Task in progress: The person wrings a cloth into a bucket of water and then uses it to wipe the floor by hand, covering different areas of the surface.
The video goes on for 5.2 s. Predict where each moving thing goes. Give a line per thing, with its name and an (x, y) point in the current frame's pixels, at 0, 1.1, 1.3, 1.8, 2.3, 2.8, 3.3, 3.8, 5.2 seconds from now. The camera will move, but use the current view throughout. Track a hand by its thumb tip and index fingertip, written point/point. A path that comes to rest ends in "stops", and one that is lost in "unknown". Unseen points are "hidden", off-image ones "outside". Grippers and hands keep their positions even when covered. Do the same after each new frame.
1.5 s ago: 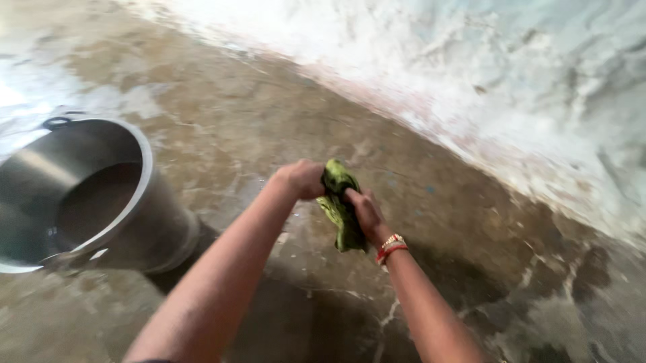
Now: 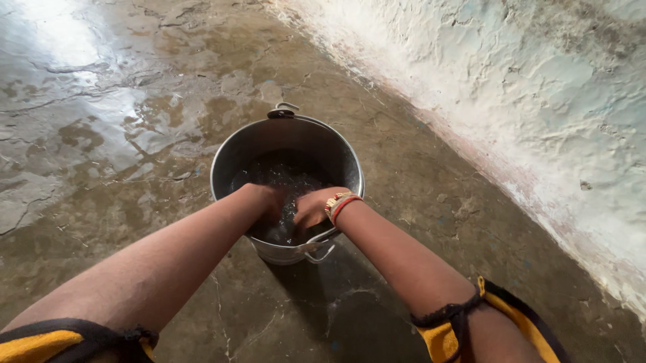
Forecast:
green cloth: hidden hidden hidden (281, 211) (278, 213) (292, 204) (293, 196) (308, 164) (320, 138)
left hand: (275, 241)/(273, 218) (282, 221)/(281, 208) (293, 195)/(289, 182) (266, 220)/(258, 207) (273, 216)/(270, 209) (278, 188)/(276, 175) (275, 209)/(279, 189) (327, 201)/(289, 133) (294, 126)/(306, 138)
right hand: (300, 234)/(309, 223) (306, 203)/(304, 201) (311, 182)/(307, 179) (283, 214)/(290, 203) (287, 198)/(301, 205) (279, 184)/(297, 166) (292, 179)/(296, 167) (313, 118)/(321, 99) (356, 118)/(334, 110)

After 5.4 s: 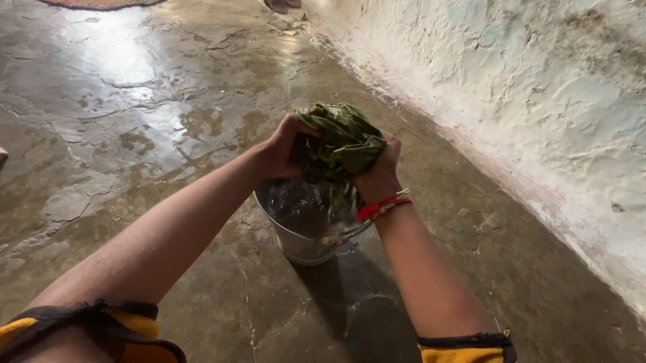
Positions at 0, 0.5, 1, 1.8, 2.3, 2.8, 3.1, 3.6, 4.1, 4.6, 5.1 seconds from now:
green cloth: (338, 143) (344, 151) (319, 152) (334, 170) (330, 168) (339, 176) (327, 177) (321, 177) (327, 166) (343, 167) (339, 171)
left hand: (315, 129)/(339, 131) (337, 125)/(321, 123) (312, 124)/(305, 138) (298, 181)/(339, 119) (318, 148)/(330, 134) (326, 166)/(340, 144) (315, 195)/(332, 165) (317, 193)/(312, 169) (322, 190)/(325, 162) (324, 178)/(322, 146) (326, 189)/(325, 159)
right hand: (376, 130)/(354, 120) (387, 132)/(341, 125) (327, 173)/(332, 144) (349, 165)/(352, 164) (346, 154)/(333, 150) (358, 141)/(337, 147) (339, 151)/(345, 171) (334, 148)/(339, 160) (343, 147)/(354, 143) (351, 137)/(334, 144) (355, 150)/(354, 157)

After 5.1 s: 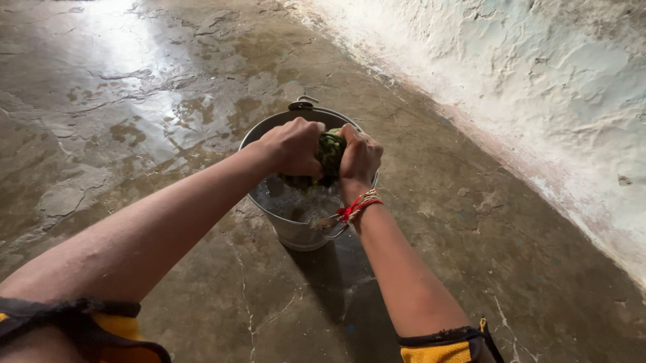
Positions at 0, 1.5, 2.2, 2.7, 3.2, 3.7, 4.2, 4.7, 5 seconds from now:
green cloth: (328, 154) (405, 121) (493, 183) (480, 171) (416, 198) stops
steel bucket: (307, 182) (307, 182) (307, 182) (307, 182) (298, 174) (297, 174) (297, 170) (318, 176) (384, 175)
left hand: (315, 174)/(313, 143) (385, 141)/(377, 90) (469, 145)/(439, 148) (400, 124)/(384, 112) (302, 115)/(307, 94) (263, 124)/(262, 111) (253, 157)/(234, 154) (272, 147)/(259, 148) (338, 139)/(324, 138)
right hand: (343, 131)/(343, 139) (430, 97)/(413, 104) (498, 127)/(500, 133) (537, 130)/(533, 140) (435, 160)/(437, 169) (344, 151)/(386, 156) (353, 159)/(362, 161) (372, 174)/(387, 170) (437, 182)/(455, 183)

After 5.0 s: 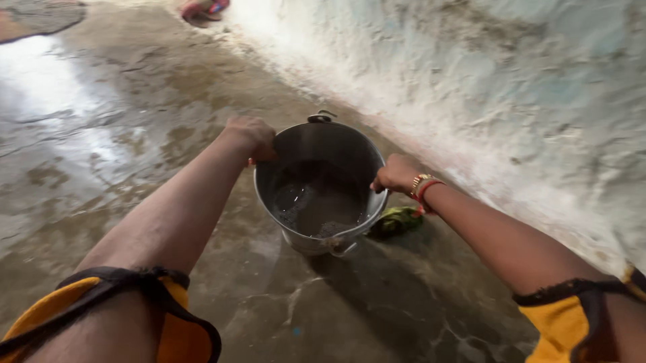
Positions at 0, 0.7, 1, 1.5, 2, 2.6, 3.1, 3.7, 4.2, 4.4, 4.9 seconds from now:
green cloth: (394, 221) (394, 221) (394, 221) (394, 221) (394, 221) (394, 221) (340, 186) (301, 152) (288, 136) (293, 143) (306, 181)
steel bucket: (320, 188) (608, 273) outside outside (566, 337) stops
left hand: (277, 160)/(264, 160) (566, 213)/(566, 214) (634, 244)/(633, 244) outside (597, 217)/(578, 211) (381, 167)/(377, 151) (329, 171)/(315, 158) (297, 151)/(274, 131) (290, 136)/(273, 114) (292, 148)/(273, 127) (303, 193)/(281, 164)
right hand: (372, 190)/(388, 189) outside outside outside outside (496, 173)/(494, 168) (355, 193)/(378, 192) (304, 164)/(328, 147) (298, 145)/(300, 128) (301, 158)/(304, 139) (311, 200)/(314, 175)

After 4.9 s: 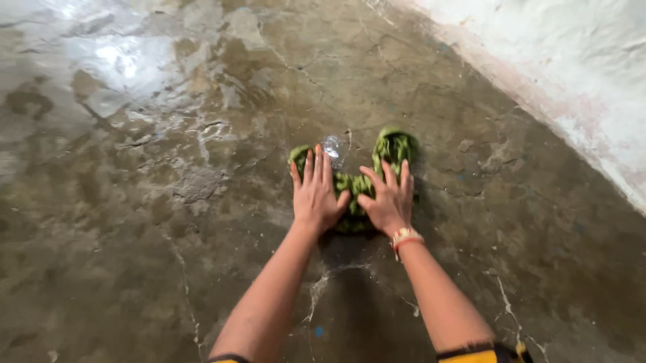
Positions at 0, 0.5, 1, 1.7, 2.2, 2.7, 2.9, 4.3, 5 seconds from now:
green cloth: (355, 188) (314, 172) (288, 104) (389, 194) (459, 204) (508, 144) (589, 198) outside (458, 188)
left hand: (349, 192)/(322, 150) (298, 153)/(248, 132) (280, 94)/(235, 73) (376, 192)/(342, 153) (394, 175)/(373, 148) (390, 176)/(373, 149) (388, 176)/(370, 150) (390, 172)/(371, 147) (389, 183)/(375, 157)
right hand: (360, 199)/(367, 165) (321, 166)/(359, 147) (293, 101)/(309, 76) (393, 200)/(409, 175) (412, 211)/(451, 186) (481, 160)/(499, 140) (568, 210)/(593, 203) (628, 263)/outside (404, 216)/(419, 197)

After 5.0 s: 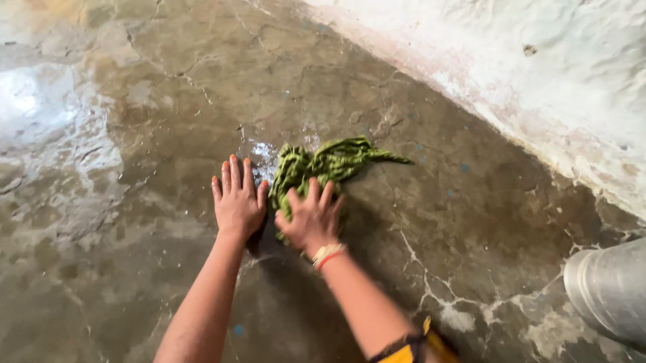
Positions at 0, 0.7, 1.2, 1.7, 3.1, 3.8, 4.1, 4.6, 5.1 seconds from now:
green cloth: (318, 173) (487, 188) (340, 183) (469, 171) (539, 185) (296, 180) (363, 137) (483, 186) (324, 163)
left hand: (264, 184)/(244, 160) (262, 191)/(242, 168) (264, 191)/(244, 167) (263, 192)/(242, 168) (263, 192)/(242, 168) (261, 200)/(243, 171) (261, 194)/(242, 170) stops
right hand: (279, 214)/(294, 191) (449, 188)/(485, 190) (299, 195)/(308, 168) (470, 168)/(517, 158) (513, 186)/(538, 184) (260, 208)/(271, 191) (358, 157)/(366, 147) (455, 171)/(473, 173) (311, 183)/(317, 166)

